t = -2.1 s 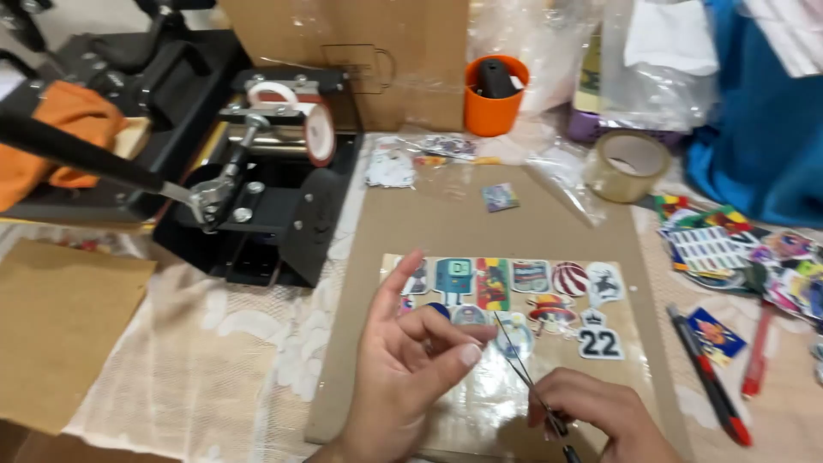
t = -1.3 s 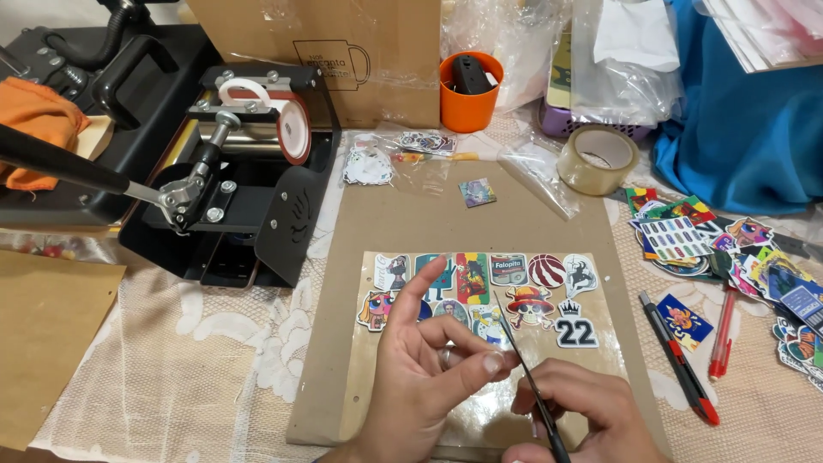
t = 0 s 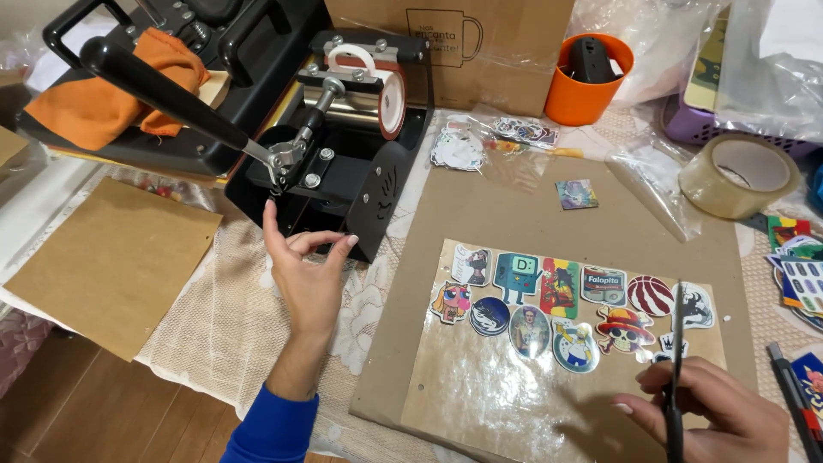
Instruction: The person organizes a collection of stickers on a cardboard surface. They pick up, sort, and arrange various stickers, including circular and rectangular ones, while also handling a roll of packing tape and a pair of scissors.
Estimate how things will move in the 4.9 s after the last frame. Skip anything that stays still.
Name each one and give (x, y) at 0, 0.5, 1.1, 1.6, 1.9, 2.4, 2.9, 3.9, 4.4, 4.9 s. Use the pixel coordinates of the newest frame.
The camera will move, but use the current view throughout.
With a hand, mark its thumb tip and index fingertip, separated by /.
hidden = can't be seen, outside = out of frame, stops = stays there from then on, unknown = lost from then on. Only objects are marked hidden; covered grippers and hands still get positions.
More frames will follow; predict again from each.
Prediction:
black-handled scissors: (674, 399) (600, 370) (607, 382) (651, 455) (682, 451) stops
white patterned rectangular sticker with stickers stacked behind it: (805, 283) (805, 283) (805, 283) (805, 283) (805, 283) (805, 283) (822, 280) outside stops
small piece of clear tape: hidden (548, 334) (577, 352) (554, 332) hidden hidden hidden (508, 311) stops
left hand: (353, 238)/(266, 204) (547, 350)/(511, 256) (567, 346)/(556, 266) (548, 329)/(516, 255) (526, 312)/(495, 252) (477, 313)/(448, 259) (489, 314)/(464, 258) (501, 313)/(475, 257) stops
right hand: (609, 401)/(642, 393) (602, 381)/(619, 358) (604, 385)/(613, 396) outside/(648, 454) outside outside outside outside (819, 330)/outside outside

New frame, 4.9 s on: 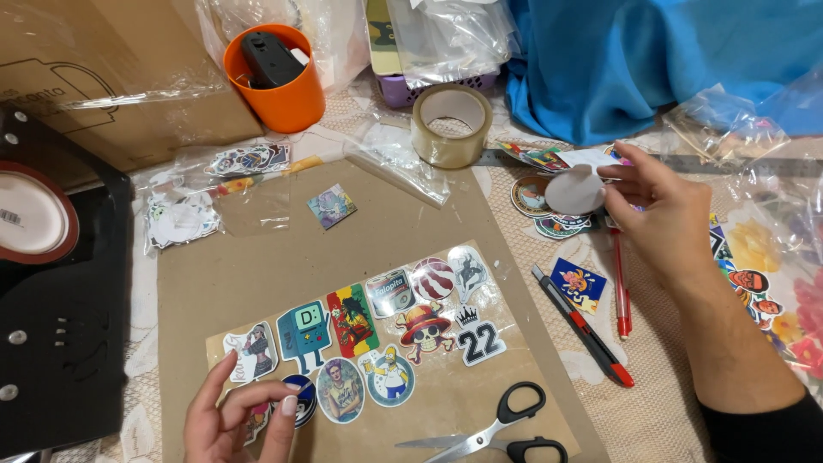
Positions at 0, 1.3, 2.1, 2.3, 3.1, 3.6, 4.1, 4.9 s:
round sticker with orange cartoon figure: (574, 192) hidden outside outside (343, 459) outside outside outside
small piece of clear tape: (301, 390) outside outside outside hidden hidden hidden hidden
left hand: (294, 399)/(233, 355) outside outside/(192, 461) outside/(198, 445) outside/(180, 414) outside outside outside
right hand: (603, 191)/(611, 150) (589, 247)/(582, 235) outside/(377, 461) outside (369, 458)/(381, 457) (378, 440)/(382, 426) (363, 460)/(351, 447) outside/(345, 441)

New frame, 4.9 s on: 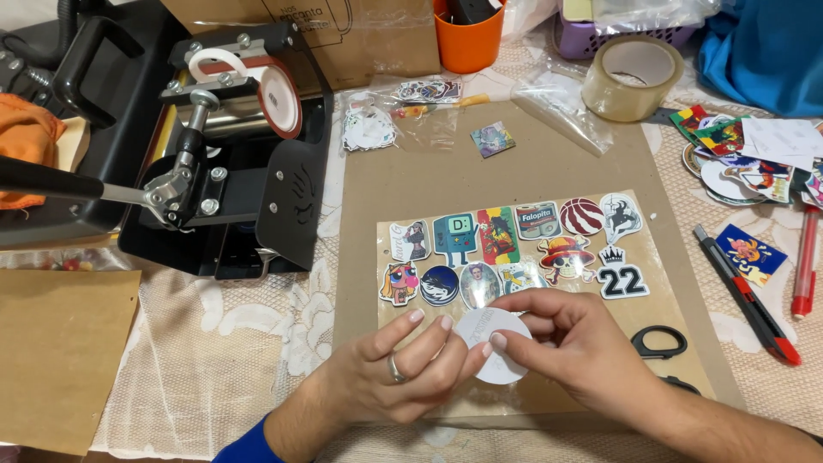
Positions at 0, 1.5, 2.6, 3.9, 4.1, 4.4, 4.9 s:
round sticker with orange cartoon figure: (494, 346) (384, 386) (383, 333) hidden hidden hidden hidden
left hand: (466, 368)/(488, 346) (392, 393)/(396, 355) (403, 384)/(398, 344) (471, 370)/(470, 294) (471, 373)/(471, 293) (470, 374)/(474, 299) (466, 367)/(474, 299)
right hand: (497, 341)/(483, 317) (442, 373)/(432, 364) (423, 327)/(431, 329) (613, 392)/(601, 309) (605, 381)/(602, 289) (600, 362)/(611, 275) (635, 296)/(612, 248)

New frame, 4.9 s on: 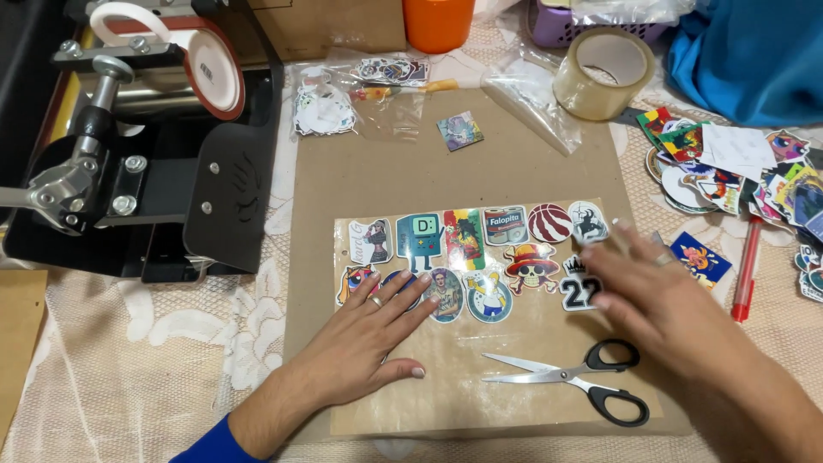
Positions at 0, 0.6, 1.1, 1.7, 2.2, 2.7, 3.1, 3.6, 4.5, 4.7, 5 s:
black-handled scissors: (568, 374) (568, 374) (568, 374) (568, 374) (568, 374) (538, 360) (548, 342) (628, 268) (564, 303) (549, 303) (538, 322)
left hand: (426, 371)/(437, 300) (535, 344)/(547, 259) (556, 319)/(562, 236) (530, 248)/(528, 172) (301, 267)/(310, 252) (339, 253)/(346, 256) (326, 232)/(329, 239) (243, 297)/(244, 289) (557, 284)/(557, 284) (536, 288)/(540, 286) (528, 309)/(535, 304)
right hand: (595, 301)/(576, 250) (579, 267)/(572, 234) (593, 263)/(580, 242) (599, 249)/(596, 218) (557, 389)/(552, 348) (537, 369)/(537, 355) (546, 338)/(553, 336) (634, 268)/(626, 251) (575, 314)/(569, 286) (565, 318)/(564, 295) (562, 341)/(556, 324)

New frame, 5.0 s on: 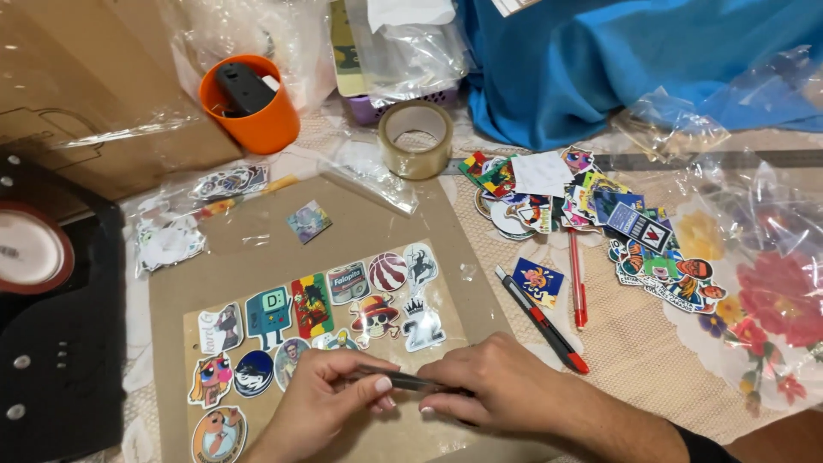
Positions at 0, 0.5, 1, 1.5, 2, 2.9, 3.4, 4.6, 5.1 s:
black-handled scissors: (418, 383) (448, 421) (450, 440) stops
blue square cartoon sticker: (536, 282) (536, 282) (536, 282) (536, 282) (536, 282) (536, 282) (536, 282) outside (251, 387)
left hand: (391, 383)/(402, 372) (417, 438)/(425, 422) (403, 456)/(387, 442) (382, 451)/(375, 455) (402, 462)/(366, 458) outside outside outside/(373, 405) (247, 391)/(288, 344)
right hand: (424, 406)/(422, 387) (455, 432)/(462, 406) (541, 222)/(546, 224) (535, 206)/(546, 177) (529, 210)/(534, 160) (552, 187)/(548, 183) (563, 187)/(551, 180) (383, 440)/(371, 428) (319, 235)/(293, 204)

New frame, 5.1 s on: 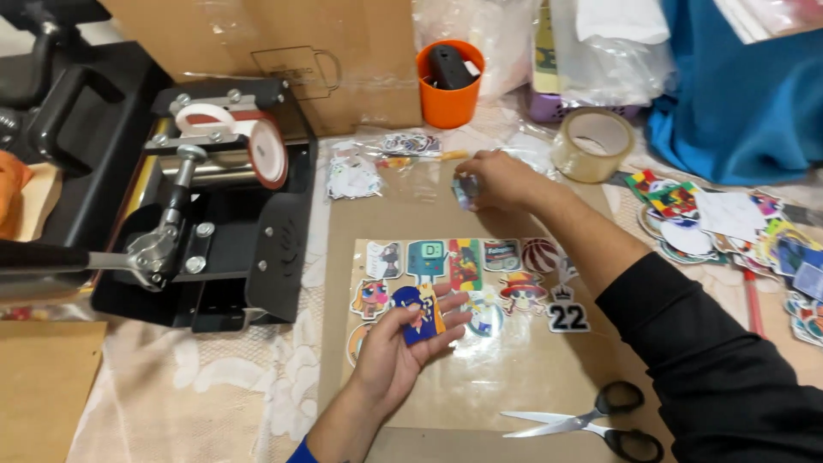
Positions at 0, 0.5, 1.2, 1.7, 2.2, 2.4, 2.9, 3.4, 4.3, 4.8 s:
blue square cartoon sticker: (418, 313) (411, 287) (462, 212) stops
small pastel square sticker: (465, 190) (433, 285) (464, 209) stops
white patterned rectangular sticker with stickers stacked behind it: (729, 213) (729, 213) (729, 213) (729, 213) (724, 211) (727, 201) (605, 276) (515, 324) (507, 337) (499, 337)
left hand: (419, 313)/(449, 289) (413, 290)/(430, 292) (401, 285)/(429, 276) (395, 291)/(423, 293) (389, 293)/(415, 296) (387, 297)/(417, 299) (474, 319)/(480, 304) (497, 339)/(509, 321) (503, 345)/(503, 331) (500, 344)/(502, 335)
right hand: (473, 210)/(457, 176) (447, 280)/(449, 275) (473, 207)/(478, 215) (605, 224)/(610, 200) (708, 238)/(740, 234) (723, 222)/(745, 238) (624, 277)/(613, 253) (534, 323)/(526, 300) (521, 340)/(515, 331) (511, 354)/(521, 276)

